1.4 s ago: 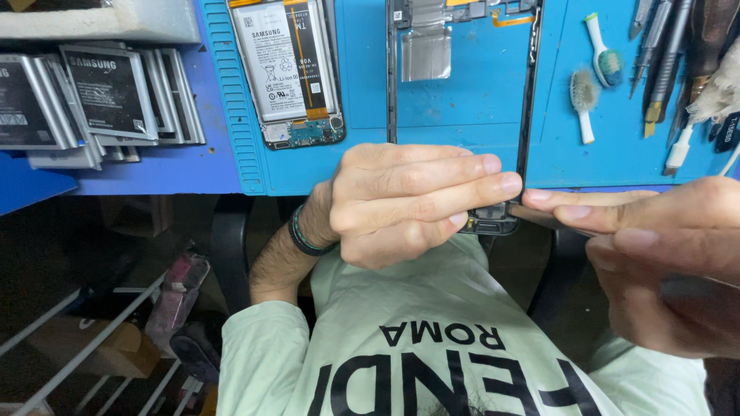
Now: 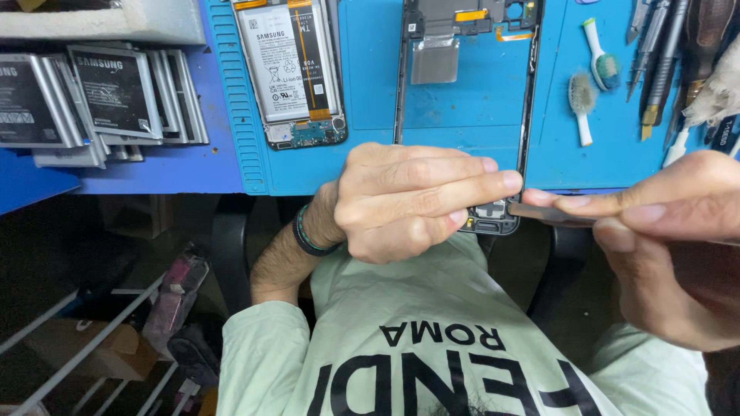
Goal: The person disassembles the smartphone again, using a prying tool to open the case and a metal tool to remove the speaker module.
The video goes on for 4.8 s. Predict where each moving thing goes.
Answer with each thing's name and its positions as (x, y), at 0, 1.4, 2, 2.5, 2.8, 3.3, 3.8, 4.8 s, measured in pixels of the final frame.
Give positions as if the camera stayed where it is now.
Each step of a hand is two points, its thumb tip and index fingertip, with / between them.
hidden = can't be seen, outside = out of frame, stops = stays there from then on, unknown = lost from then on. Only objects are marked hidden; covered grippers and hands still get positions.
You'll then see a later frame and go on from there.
black plastic phone frame: (465, 98) (456, 84) (410, 96) (514, 148) (475, 205) (455, 231) (456, 225) (460, 220)
double-ended metal spudger: (659, 233) (659, 196) (683, 139) (687, 78) (555, 118) (659, 82) (584, 184) (569, 229)
small rectangular speaker module: (491, 210) (495, 192) (537, 139) (605, 105) (486, 135) (441, 160) (440, 163) (448, 153)
left hand: (448, 201)/(433, 217) (463, 189)/(439, 213) (497, 146)/(531, 168) (525, 260)/(521, 147) (482, 213)/(499, 123) (427, 170)/(526, 207) (424, 173)/(516, 213) (419, 166)/(511, 227)
right hand: (612, 199)/(574, 206) (605, 175)/(618, 187) (644, 154)/(587, 158) (645, 95)/(619, 121) (508, 115)/(555, 143) (633, 93)/(580, 106) (510, 169)/(538, 171) (490, 216)/(509, 200)

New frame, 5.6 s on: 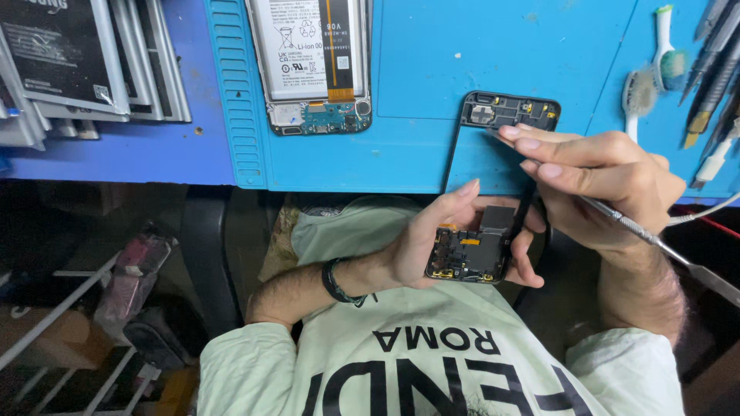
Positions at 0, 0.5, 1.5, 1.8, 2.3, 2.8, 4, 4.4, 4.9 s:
double-ended metal spudger: (607, 211) (598, 215) (608, 202) (610, 204) (611, 207) (613, 204) (605, 187) (600, 187) (598, 180)
left hand: (477, 182)/(542, 229) (473, 182)/(536, 225) (445, 169)/(540, 227) (445, 169)/(538, 225) (445, 172)/(538, 225) (444, 172)/(537, 226) (443, 168)/(547, 220) (448, 166)/(548, 222) (451, 168)/(529, 229)
right hand: (525, 169)/(542, 178) (525, 168)/(528, 179) (531, 167)/(536, 172) (532, 171)/(538, 172) (538, 174)/(541, 173) (541, 178)/(542, 170) (516, 166)/(531, 163) (512, 158)/(524, 156) (514, 144)/(535, 157)

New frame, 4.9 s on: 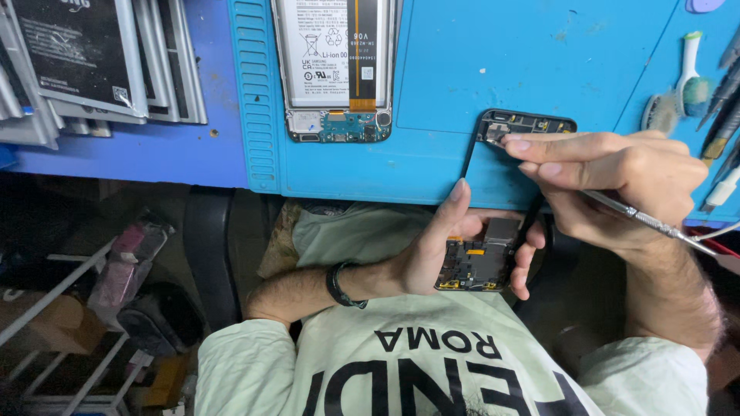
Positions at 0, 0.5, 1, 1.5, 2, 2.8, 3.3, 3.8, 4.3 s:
double-ended metal spudger: (613, 205) (619, 206) (617, 207) (615, 213) (622, 205) (614, 215) (602, 233) (591, 245) (579, 256)
right hand: (529, 163)/(550, 178) (536, 172)/(554, 179) (529, 166)/(544, 179) (527, 165)/(545, 178) (534, 162)/(559, 179) (525, 178)/(532, 175) (530, 188)/(531, 183) (525, 185)/(539, 193) (521, 189)/(525, 193)

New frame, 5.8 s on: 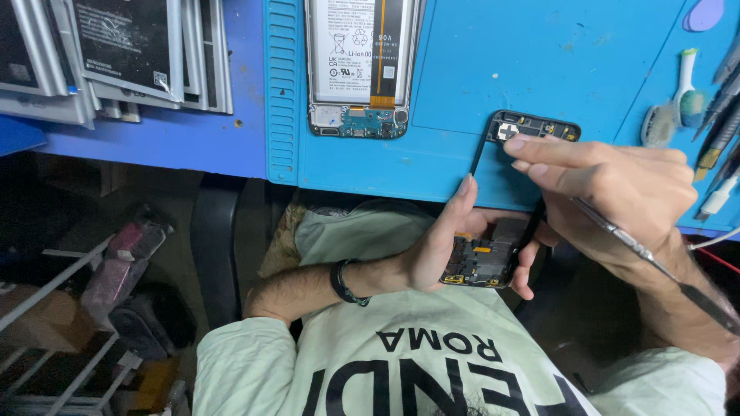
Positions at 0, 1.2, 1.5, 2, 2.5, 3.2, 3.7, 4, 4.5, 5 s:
black plastic phone frame: (509, 200) (510, 198) (508, 199) (507, 199) (510, 199) (512, 198) (511, 197) (506, 196) (464, 184) (439, 162)
double-ended metal spudger: (619, 233) (653, 195) (721, 187) (555, 181) (543, 220) (548, 233) (551, 233) (555, 228) (561, 234) (575, 220)
small rectangular speaker module: (506, 132) (506, 137) (503, 140) (504, 147) (525, 169) (531, 179) (533, 179) (540, 177) (549, 187) (551, 159)
left hand: (472, 176)/(549, 246) (476, 181)/(554, 235) (474, 181)/(555, 236) (475, 183)/(552, 239) (472, 182)/(536, 256) (474, 184)/(535, 263) (469, 185)/(541, 249) (467, 208)/(530, 226) (421, 279)/(429, 218) (394, 284)/(321, 198)
right hand: (547, 169)/(535, 176) (561, 174)/(575, 194) (679, 157)/(632, 164) (522, 151)/(523, 141) (536, 163)/(536, 175) (543, 176)/(541, 186) (543, 176)/(544, 187) (555, 167)/(550, 184) (561, 176)/(558, 194) (576, 153)/(564, 168)

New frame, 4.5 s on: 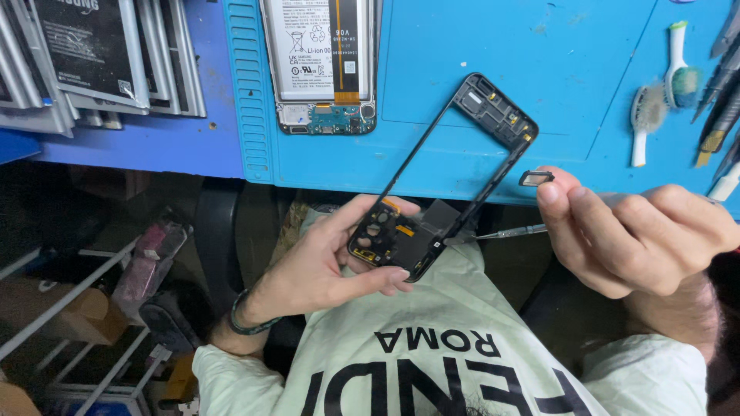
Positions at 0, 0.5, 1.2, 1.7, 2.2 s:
black plastic phone frame: (443, 179) (416, 157) (412, 164) (316, 88) (289, 71)
double-ended metal spudger: (549, 228) (562, 213) (555, 229) (551, 236) (563, 230)
small rectangular speaker module: (535, 179) (536, 150) (538, 178) (539, 184) (539, 171)
left hand: (404, 276)/(413, 215) (375, 282)/(299, 198) (416, 215)/(373, 161) (338, 144)/(186, 92) (311, 132)/(137, 71)
right hand: (550, 167)/(542, 186) (562, 142)/(549, 159) (551, 166)/(550, 188) (546, 178)/(542, 195) (567, 170)/(547, 179)

